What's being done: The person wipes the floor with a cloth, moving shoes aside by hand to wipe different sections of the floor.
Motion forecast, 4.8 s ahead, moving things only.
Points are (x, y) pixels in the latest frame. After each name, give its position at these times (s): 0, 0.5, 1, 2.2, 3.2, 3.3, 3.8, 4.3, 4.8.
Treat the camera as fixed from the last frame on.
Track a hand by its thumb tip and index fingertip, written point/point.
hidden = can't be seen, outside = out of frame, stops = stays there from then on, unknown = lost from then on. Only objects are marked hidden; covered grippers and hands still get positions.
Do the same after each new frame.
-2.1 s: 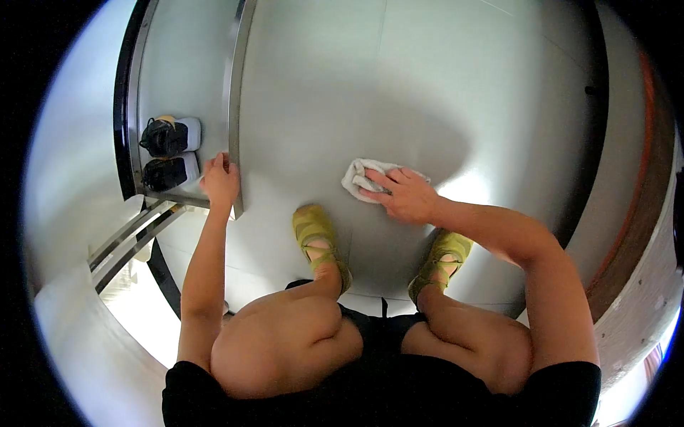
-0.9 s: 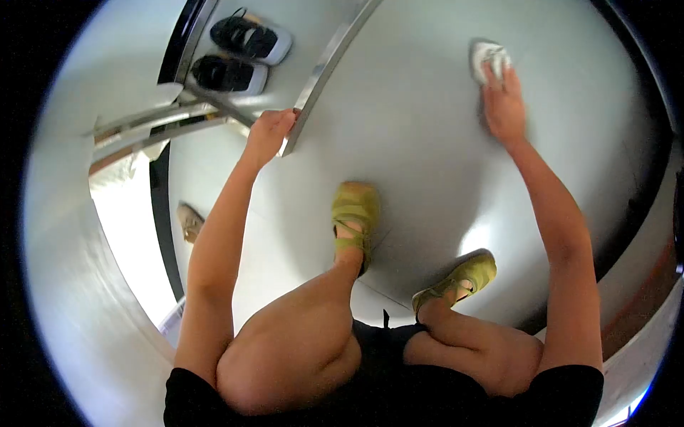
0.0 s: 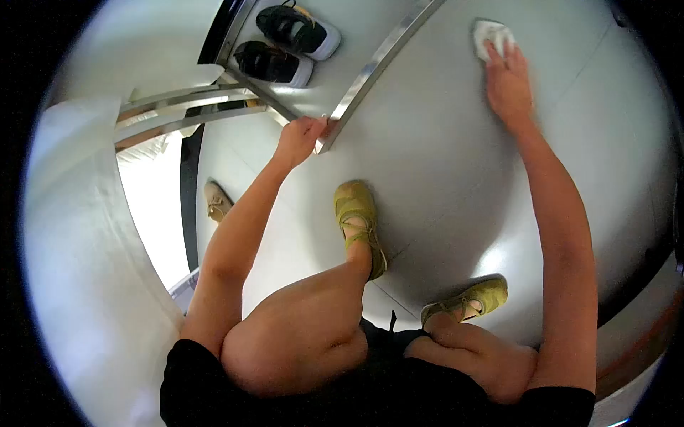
white cleaning cloth: (493, 43) (380, 176) (608, 163) (553, 249) (623, 282) (607, 278) (609, 266) (614, 296) (523, 270)
left hand: (322, 120)/(325, 127) (326, 127)/(329, 128) (319, 121)/(318, 122) (374, 120)/(380, 92) (309, 80)/(302, 59) (304, 73)/(293, 59) (327, 69)/(322, 61) (364, 69)/(355, 43) (554, 156)/(580, 149)
right hand: (493, 68)/(487, 42) (399, 194)/(372, 184) (593, 180)/(599, 157) (539, 273)/(548, 255) (605, 292)/(622, 279) (586, 295)/(599, 279) (600, 279)/(605, 266) (600, 302)/(615, 295) (501, 298)/(515, 273)

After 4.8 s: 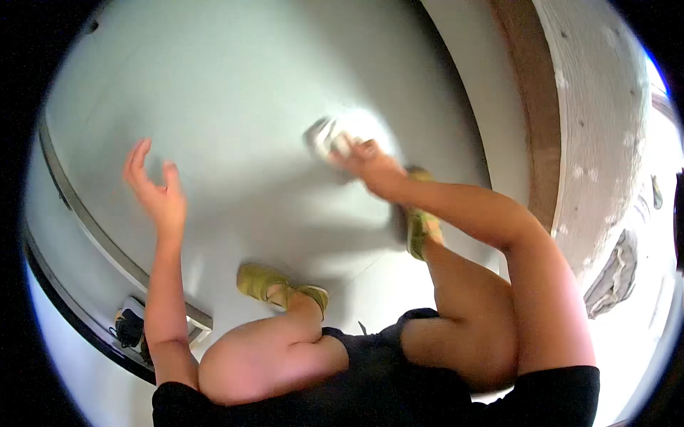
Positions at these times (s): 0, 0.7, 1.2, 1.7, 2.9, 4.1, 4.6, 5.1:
white cleaning cloth: (333, 140) (441, 67) (342, 188) (443, 121) (468, 155) (383, 222) (324, 275) (278, 287)
left hand: (161, 165)/(144, 144) (252, 271)/(228, 260) (355, 328)/(351, 320) (361, 320)/(356, 313) (346, 305)/(346, 298) (272, 320)/(269, 316) (261, 336)/(255, 332) (266, 357)/(259, 353)
right hand: (367, 168)/(333, 153) (433, 79)/(436, 64) (362, 200)/(349, 194) (432, 136)/(437, 118) (458, 159)/(465, 148) (379, 241)/(386, 219) (335, 287)/(324, 277) (297, 293)/(280, 289)

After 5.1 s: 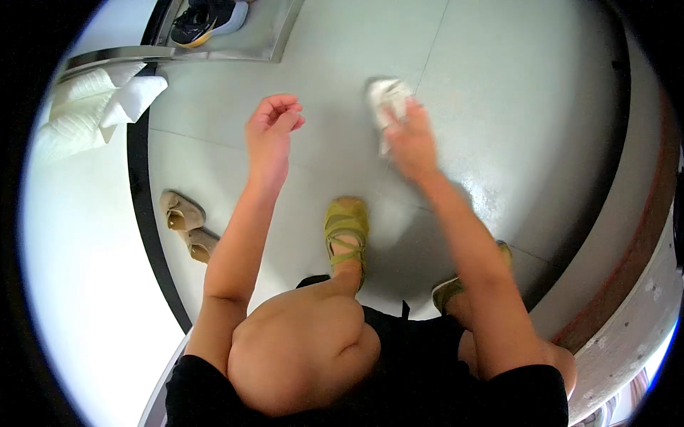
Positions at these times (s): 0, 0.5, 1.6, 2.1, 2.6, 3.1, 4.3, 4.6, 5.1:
white cleaning cloth: (389, 106) (459, 74) (334, 44) (290, 97) (296, 52) (279, 124) (231, 97) (300, 80) (224, 65)
left hand: (293, 109)/(295, 98) (279, 117)/(280, 107) (248, 121)/(248, 114) (245, 117)/(244, 112) (242, 124)/(242, 119) (233, 184)/(236, 177) (236, 178)/(238, 168) (202, 160)/(200, 153) (185, 192)/(177, 183)
right hand: (389, 134)/(386, 111) (441, 95)/(451, 71) (338, 69)/(330, 49) (306, 123)/(292, 100) (303, 76)/(286, 60) (300, 138)/(281, 127) (238, 121)/(228, 102) (297, 102)/(297, 80) (221, 84)/(223, 65)

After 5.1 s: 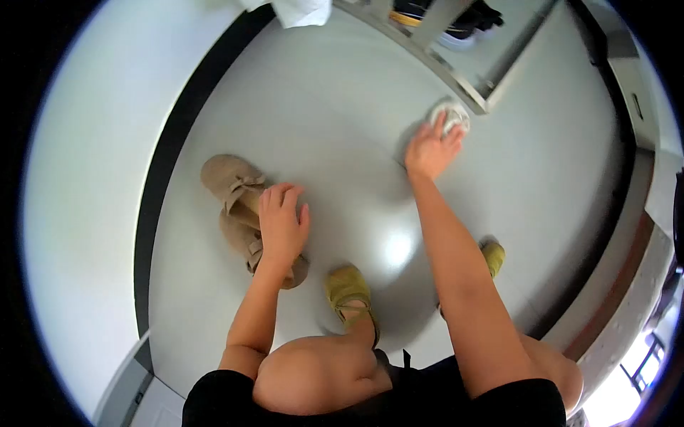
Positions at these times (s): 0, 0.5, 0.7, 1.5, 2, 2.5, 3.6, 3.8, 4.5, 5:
white cleaning cloth: (449, 118) (386, 86) (419, 80) (318, 11) (258, 46) (317, 173) (404, 227) (392, 195) (361, 152) (305, 176)
beige suede clog: (237, 187) (237, 191) (239, 190) (234, 189) (234, 188) (230, 191) (244, 202) (244, 202) (249, 196) (189, 238)
beige suede clog: (252, 244) (252, 244) (252, 244) (252, 244) (252, 244) (252, 244) (252, 244) (249, 243) (236, 230) (201, 274)
left hand: (302, 208)/(298, 189) (283, 219)/(257, 199) (284, 219)/(264, 207) (273, 219)/(262, 209) (279, 221)/(262, 205) (278, 230)/(264, 215) (255, 271)/(251, 280) (270, 271)/(260, 272) (251, 231)/(244, 227) (202, 268)/(195, 260)
right hand: (425, 127)/(444, 115) (372, 116)/(378, 90) (394, 90)/(414, 71) (309, 37)/(303, 20) (255, 71)/(244, 57) (336, 189)/(307, 190) (416, 250)/(393, 244) (396, 220)/(381, 203) (358, 181)/(346, 152) (321, 196)/(295, 190)

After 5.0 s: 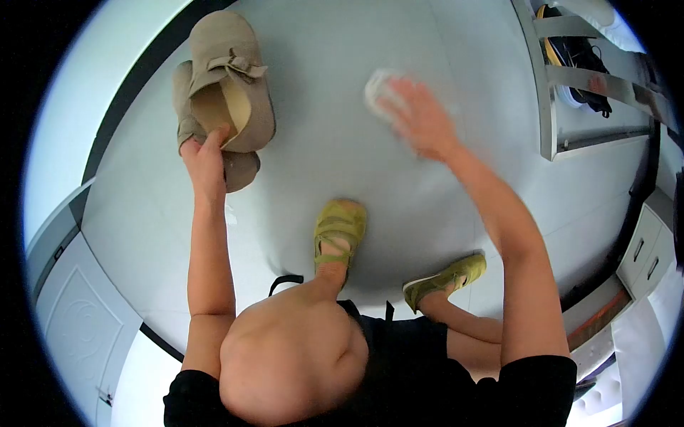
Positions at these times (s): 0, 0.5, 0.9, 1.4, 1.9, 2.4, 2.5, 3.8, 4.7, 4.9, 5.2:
white cleaning cloth: (387, 95) (362, 110) (495, 133) (360, 171) (468, 158) (474, 180) (474, 180) (474, 180) (474, 180) (476, 160) (476, 157)
beige suede clog: (232, 81) (270, 86) (265, 88) (403, 82) (463, 91) (484, 54) (481, 56) (629, 108) (621, 113) (621, 113) hidden
beige suede clog: (203, 133) (228, 131) (222, 131) (336, 81) (399, 74) (430, 41) (429, 41) (643, 120) (630, 117) (630, 117) hidden
left hand: (225, 125)/(217, 112) (252, 126)/(244, 110) (250, 130)/(242, 113) (362, 115)/(361, 98) (423, 117)/(414, 110) (461, 68)/(450, 76) (463, 71)/(455, 76) (412, 237)/(411, 226) (320, 302)/(328, 293) (298, 287)/(306, 275) (282, 283)/(292, 273)
right hand: (399, 123)/(381, 102) (383, 135)/(364, 114) (492, 148)/(491, 125) (368, 173)/(362, 153) (472, 181)/(487, 157) (456, 135)/(458, 99) (448, 135)/(446, 101) (622, 139)/(627, 132) (502, 207)/(504, 180) (465, 183)/(471, 155) (468, 157)/(485, 136)

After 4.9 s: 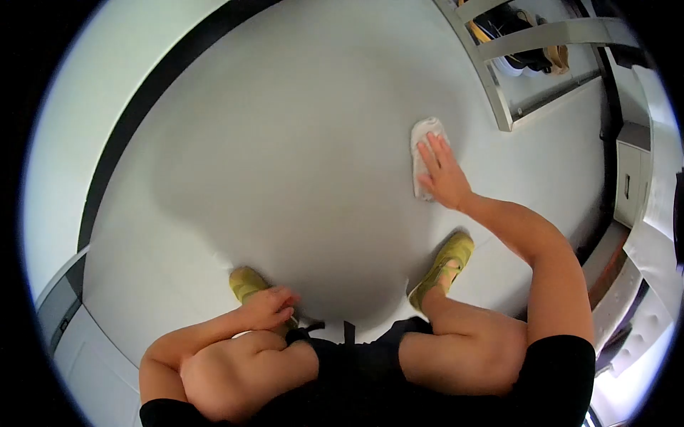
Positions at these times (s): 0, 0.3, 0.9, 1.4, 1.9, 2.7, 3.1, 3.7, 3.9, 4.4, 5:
white cleaning cloth: (429, 153) (428, 149) (242, 198) (419, 127) (344, 222) (334, 158) (353, 135) (203, 176) (256, 113) (253, 52) (357, 6)
left hand: (290, 312)/(296, 300) (274, 312)/(282, 301) (287, 305)/(296, 293) (277, 305)/(286, 292) (286, 307)/(298, 295) (283, 307)/(292, 294) (274, 303)/(282, 290) (276, 303)/(284, 289) (273, 300)/(279, 285) (261, 305)/(255, 305) (266, 307)/(259, 306)
right hand: (423, 176)/(419, 148) (418, 151)/(428, 127) (239, 219)/(228, 195) (414, 153)/(407, 131) (332, 242)/(336, 220) (318, 183)/(327, 162) (329, 156)/(336, 132) (209, 187)/(191, 173) (254, 132)/(244, 109) (240, 75)/(235, 50) (336, 17)/outside

